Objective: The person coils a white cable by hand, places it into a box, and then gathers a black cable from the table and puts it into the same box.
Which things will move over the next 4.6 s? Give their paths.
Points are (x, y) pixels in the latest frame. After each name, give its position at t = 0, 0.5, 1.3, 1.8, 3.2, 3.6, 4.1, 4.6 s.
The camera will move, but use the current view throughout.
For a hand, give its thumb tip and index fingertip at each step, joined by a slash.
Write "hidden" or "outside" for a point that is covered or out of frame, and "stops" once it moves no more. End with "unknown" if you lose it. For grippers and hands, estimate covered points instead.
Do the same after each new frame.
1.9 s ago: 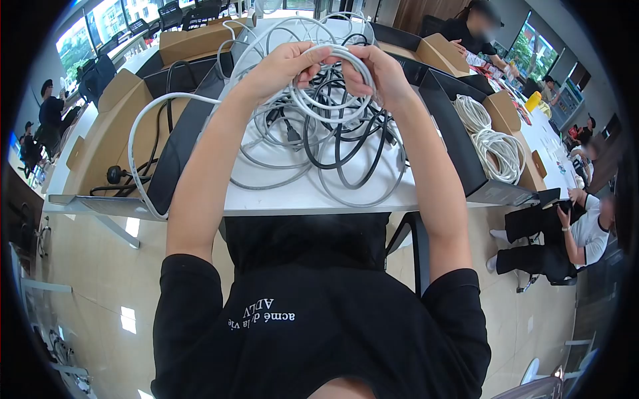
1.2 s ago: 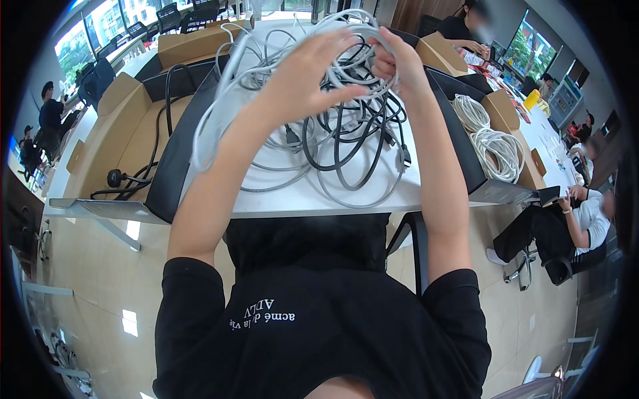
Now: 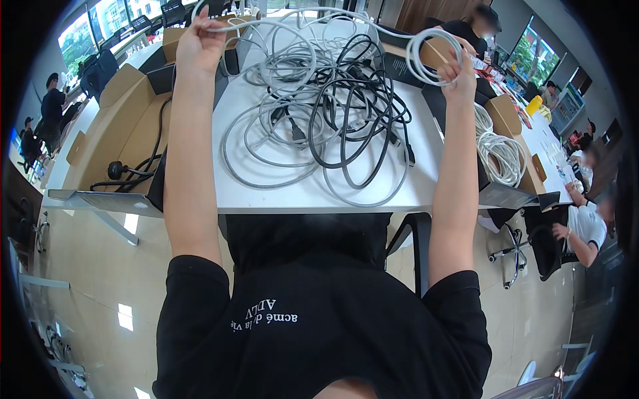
white cable: (419, 52) (454, 56) (401, 72) (382, 46) (351, 53) (360, 50) (346, 60) (350, 77)
left hand: (198, 16)/(210, 5) (236, 49)/(215, 46) (325, 28)/(314, 3) (355, 41)/(343, 49) (353, 40)/(353, 49) (350, 37)/(349, 60) (319, 18)/(321, 47) (334, 26)/(333, 57)
right hand: (466, 50)/(449, 49) (497, 69)/(482, 60) (448, 35)/(427, 49) (431, 20)/(403, 31) (371, 37)/(374, 18) (384, 32)/(372, 30) (363, 39)/(356, 40) (380, 33)/(379, 55)

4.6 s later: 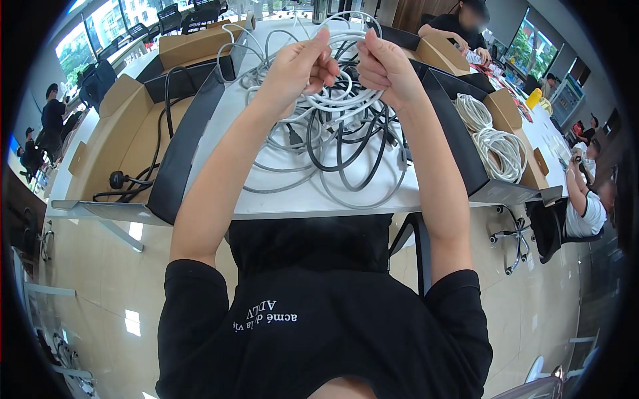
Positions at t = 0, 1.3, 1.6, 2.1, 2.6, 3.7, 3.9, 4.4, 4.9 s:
white cable: (341, 80) (323, 104) (321, 107) (355, 62) (334, 53) (340, 83) (341, 88) (344, 92) (352, 61)
left hand: (322, 30)/(323, 61) (313, 45)/(323, 53) (294, 30)/(318, 36) (337, 57)/(338, 70) (303, 35)/(306, 52) (330, 48)/(331, 76) (347, 90)/(336, 79) (343, 82)/(340, 67) (348, 85)/(334, 63)
right hand: (370, 33)/(370, 55) (320, 62)/(325, 65) (316, 71)/(312, 63) (396, 25)/(382, 28) (376, 29)/(360, 32) (365, 38)/(374, 35) (357, 47)/(359, 37) (334, 69)/(342, 70) (378, 30)/(367, 43)

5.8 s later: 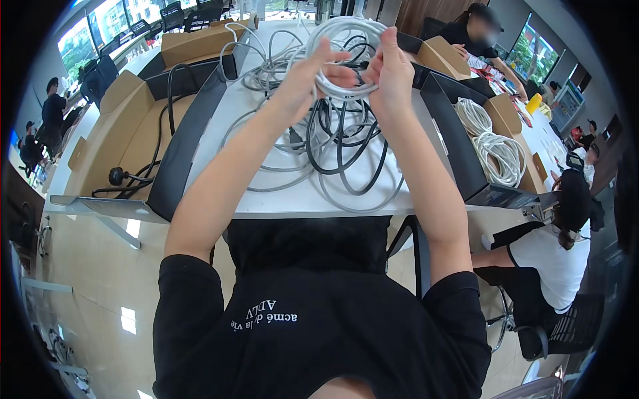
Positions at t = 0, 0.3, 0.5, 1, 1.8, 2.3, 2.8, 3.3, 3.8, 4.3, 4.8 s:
white cable: (347, 58) (343, 58) (340, 61) (341, 59) (361, 67) (368, 60) (370, 59) (378, 59) (388, 57) (349, 45) (342, 68)
left hand: (315, 35)/(342, 57) (305, 25)/(336, 49) (306, 26)/(344, 55) (339, 40)/(323, 75) (358, 89)/(334, 87) (361, 103)/(365, 92) (358, 75)/(340, 60) (368, 95)/(354, 68) (390, 126)/(385, 67) (348, 69)/(355, 62) (334, 86)/(332, 71)
right hand: (393, 30)/(382, 58) (392, 28)/(382, 59) (391, 30)/(381, 61) (390, 32)/(366, 62) (390, 31)/(382, 52) (420, 25)/(405, 55) (406, 31)/(405, 52) (438, 27)/(427, 57) (438, 35)/(418, 60) (375, 43)/(349, 48) (339, 72)/(329, 44)

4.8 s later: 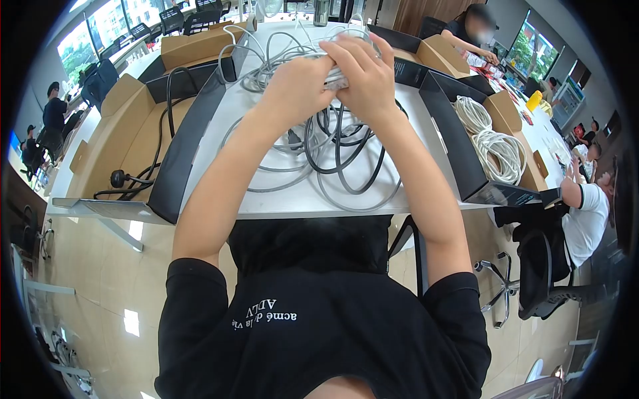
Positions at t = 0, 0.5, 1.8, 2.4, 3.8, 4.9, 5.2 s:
white cable: (337, 68) (331, 72) (338, 69) (351, 52) (346, 35) (331, 58) (334, 60)
left hand: (330, 87)/(327, 71) (316, 81)/(315, 40) (339, 93)/(324, 30) (301, 47)/(308, 47) (327, 50)/(333, 48) (309, 33)/(294, 64) (290, 25)/(318, 81)
right hand: (334, 72)/(324, 45) (325, 90)/(324, 56) (361, 74)/(355, 73) (369, 49)/(371, 50) (370, 45)/(367, 62) (344, 54)/(348, 64) (349, 51)/(362, 63)

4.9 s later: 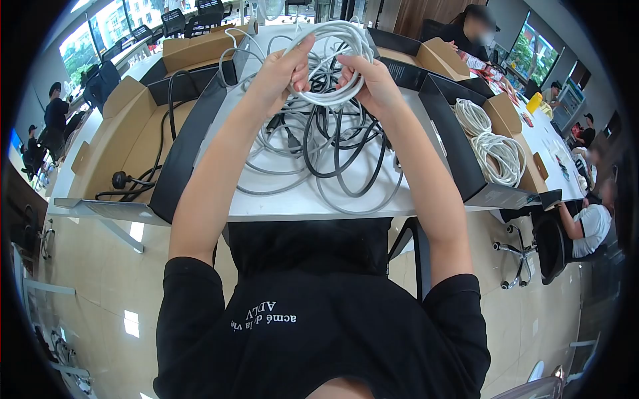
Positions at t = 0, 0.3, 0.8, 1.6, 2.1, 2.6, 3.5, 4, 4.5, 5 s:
white cable: (329, 62) (332, 64) (367, 53) (375, 69) (377, 76) (346, 48) (333, 81) (326, 76) (349, 65) (349, 86)
left hand: (308, 37)/(293, 68) (289, 29)/(317, 85) (348, 60)/(353, 49) (364, 131)/(361, 63) (356, 112)/(358, 91) (349, 82)/(339, 73) (339, 94)/(323, 87) (344, 92)/(310, 30) (345, 87)/(340, 56) (330, 73)/(335, 55)
right hand: (343, 58)/(346, 68) (347, 54)/(361, 67) (389, 37)/(395, 54) (365, 50)/(348, 57) (344, 60)/(329, 65) (328, 65)/(314, 70) (329, 85)/(318, 59) (329, 78)/(322, 54) (375, 56)/(367, 42) (351, 80)/(369, 68)

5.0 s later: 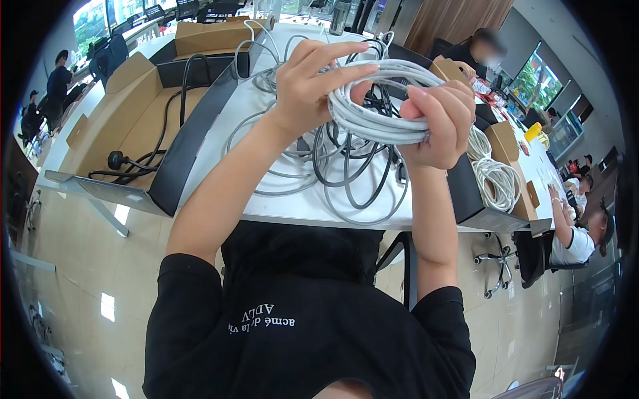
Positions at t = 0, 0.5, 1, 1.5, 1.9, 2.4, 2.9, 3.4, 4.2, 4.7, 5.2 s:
white cable: (384, 102) (392, 85) (422, 107) (411, 81) (388, 87) (374, 71) (374, 87) (393, 82) (383, 64) (406, 86) (408, 114)
left hand: (361, 84)/(371, 67) (370, 101)/(375, 78) (385, 130)/(390, 71) (383, 111)/(368, 63) (388, 123)/(386, 97) (368, 94)/(356, 86) (369, 110)/(359, 94) (370, 99)/(351, 69) (369, 79)/(358, 58) (381, 135)/(378, 69) (365, 123)/(400, 97)
right hand: (393, 98)/(413, 90) (426, 82)/(429, 65) (424, 64)/(416, 66) (449, 64)/(443, 60) (404, 72)/(404, 70) (365, 75)/(388, 51) (376, 75)/(382, 76) (423, 59)/(413, 60) (399, 60)/(396, 64) (425, 66)/(420, 60) (430, 66)/(389, 76)

